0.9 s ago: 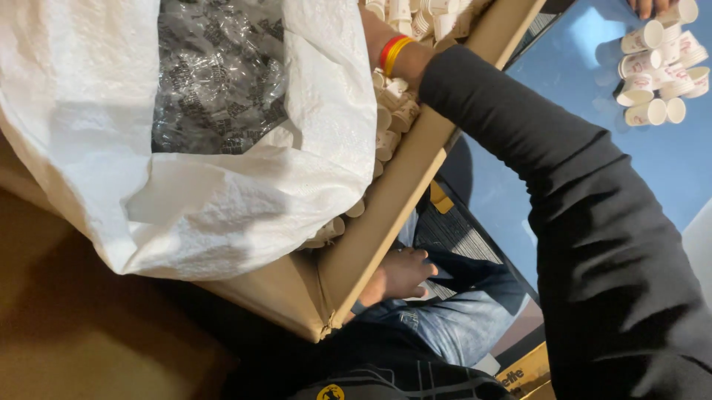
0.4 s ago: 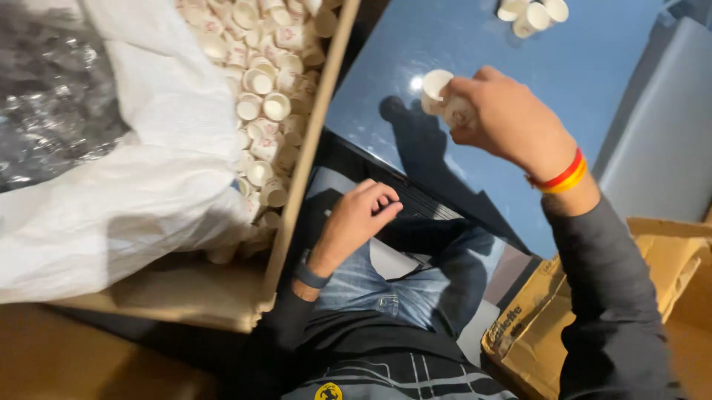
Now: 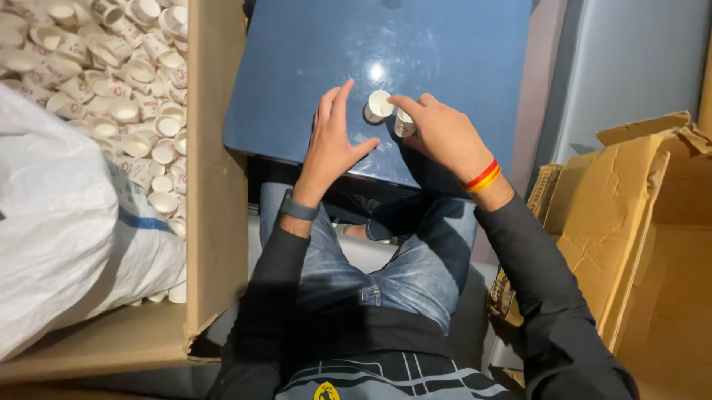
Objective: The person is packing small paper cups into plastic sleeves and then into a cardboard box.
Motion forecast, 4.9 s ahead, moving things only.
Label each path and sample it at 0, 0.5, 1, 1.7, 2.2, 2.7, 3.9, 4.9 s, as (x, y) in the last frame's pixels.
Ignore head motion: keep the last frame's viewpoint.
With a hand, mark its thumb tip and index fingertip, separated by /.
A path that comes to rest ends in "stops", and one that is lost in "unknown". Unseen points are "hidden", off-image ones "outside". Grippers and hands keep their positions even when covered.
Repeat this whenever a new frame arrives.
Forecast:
small white paper cup: (378, 107) (413, 102) (399, 91) (401, 96) (401, 96) (401, 96) (401, 96) hidden
small white paper cup: hidden (431, 123) (431, 123) (431, 123) (416, 85) (403, 91) hidden hidden
stack of nested paper cups: (405, 122) (461, 126) (468, 104) (380, 145) (372, 118) (372, 121) (371, 119) (414, 82)
left hand: (377, 139)/(352, 81) (409, 119)/(409, 89) (402, 109)/(391, 82) (385, 142)/(395, 121) (380, 118)/(388, 92) (383, 122)/(385, 87) (384, 125)/(384, 88) (424, 91)/(422, 56)
right hand: (407, 139)/(396, 103) (438, 144)/(444, 96) (453, 120)/(469, 95) (407, 161)/(422, 132) (419, 104)/(424, 94) (393, 128)/(394, 117) (426, 94)/(429, 84) (406, 113)/(431, 75)

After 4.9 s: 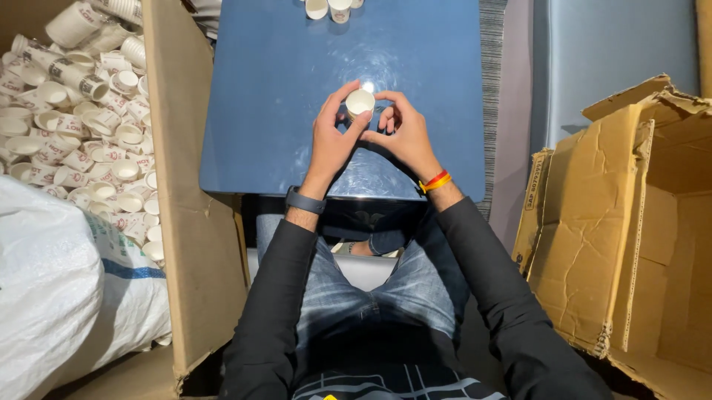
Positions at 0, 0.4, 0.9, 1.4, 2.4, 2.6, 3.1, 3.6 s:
stack of nested paper cups: (359, 107) (357, 107) (343, 110) (354, 106) stops
left hand: (368, 113)/(359, 83) (363, 118)/(347, 87) (333, 117)/(312, 80) unknown
right hand: (361, 135)/(377, 97) (351, 134)/(348, 92) (345, 134)/(340, 88) (353, 129)/(368, 78) (351, 132)/(357, 89) (349, 134)/(353, 93) (354, 133)/(358, 92) (352, 130)/(353, 88)

